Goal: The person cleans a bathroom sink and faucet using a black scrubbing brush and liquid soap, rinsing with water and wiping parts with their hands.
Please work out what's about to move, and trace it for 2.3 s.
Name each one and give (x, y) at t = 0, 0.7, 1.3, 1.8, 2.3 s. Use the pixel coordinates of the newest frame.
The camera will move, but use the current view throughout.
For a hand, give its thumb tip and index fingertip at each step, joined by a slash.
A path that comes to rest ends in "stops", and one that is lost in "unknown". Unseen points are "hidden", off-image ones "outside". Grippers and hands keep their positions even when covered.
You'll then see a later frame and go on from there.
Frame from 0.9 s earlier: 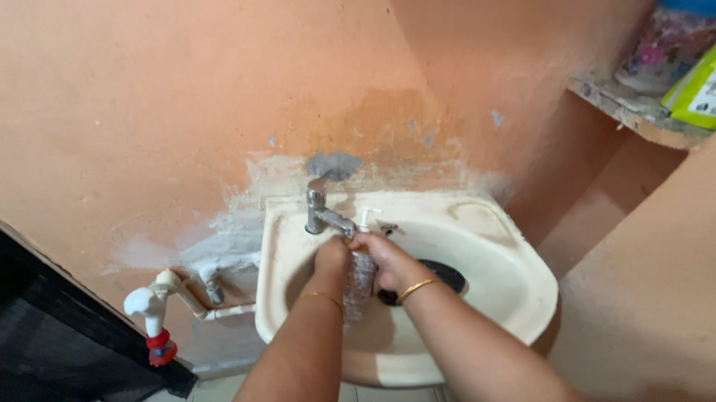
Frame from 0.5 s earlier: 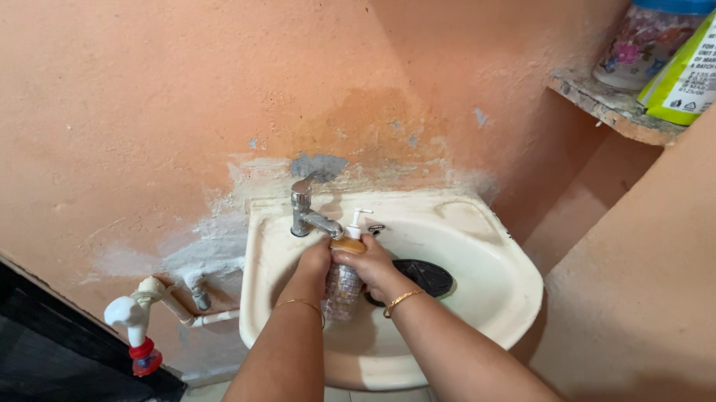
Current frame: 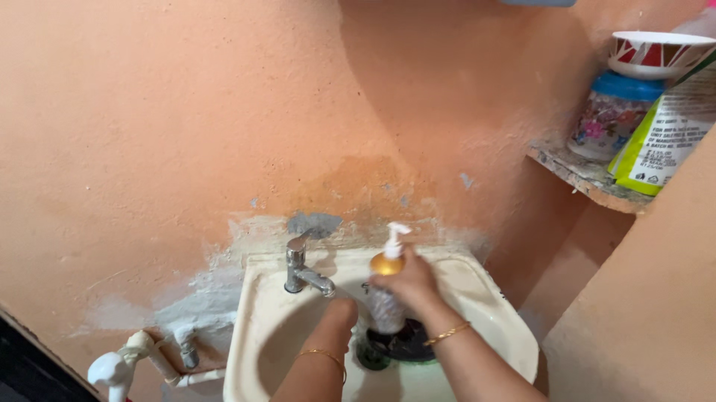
silver and gold soap dispenser: (387, 290) (462, 240) (456, 245) stops
black scrubbing brush with green bristles: (405, 342) (405, 342) (406, 361) (398, 350) (330, 343)
left hand: (355, 293)/(366, 304) (352, 304)/(351, 305) (311, 273)/(314, 260) (302, 253)/(313, 244) (292, 281)/(302, 282)
right hand: (371, 280)/(392, 252) (426, 251)/(443, 231) (387, 376)/(389, 343) (387, 379)/(389, 338) (339, 283)/(332, 284)

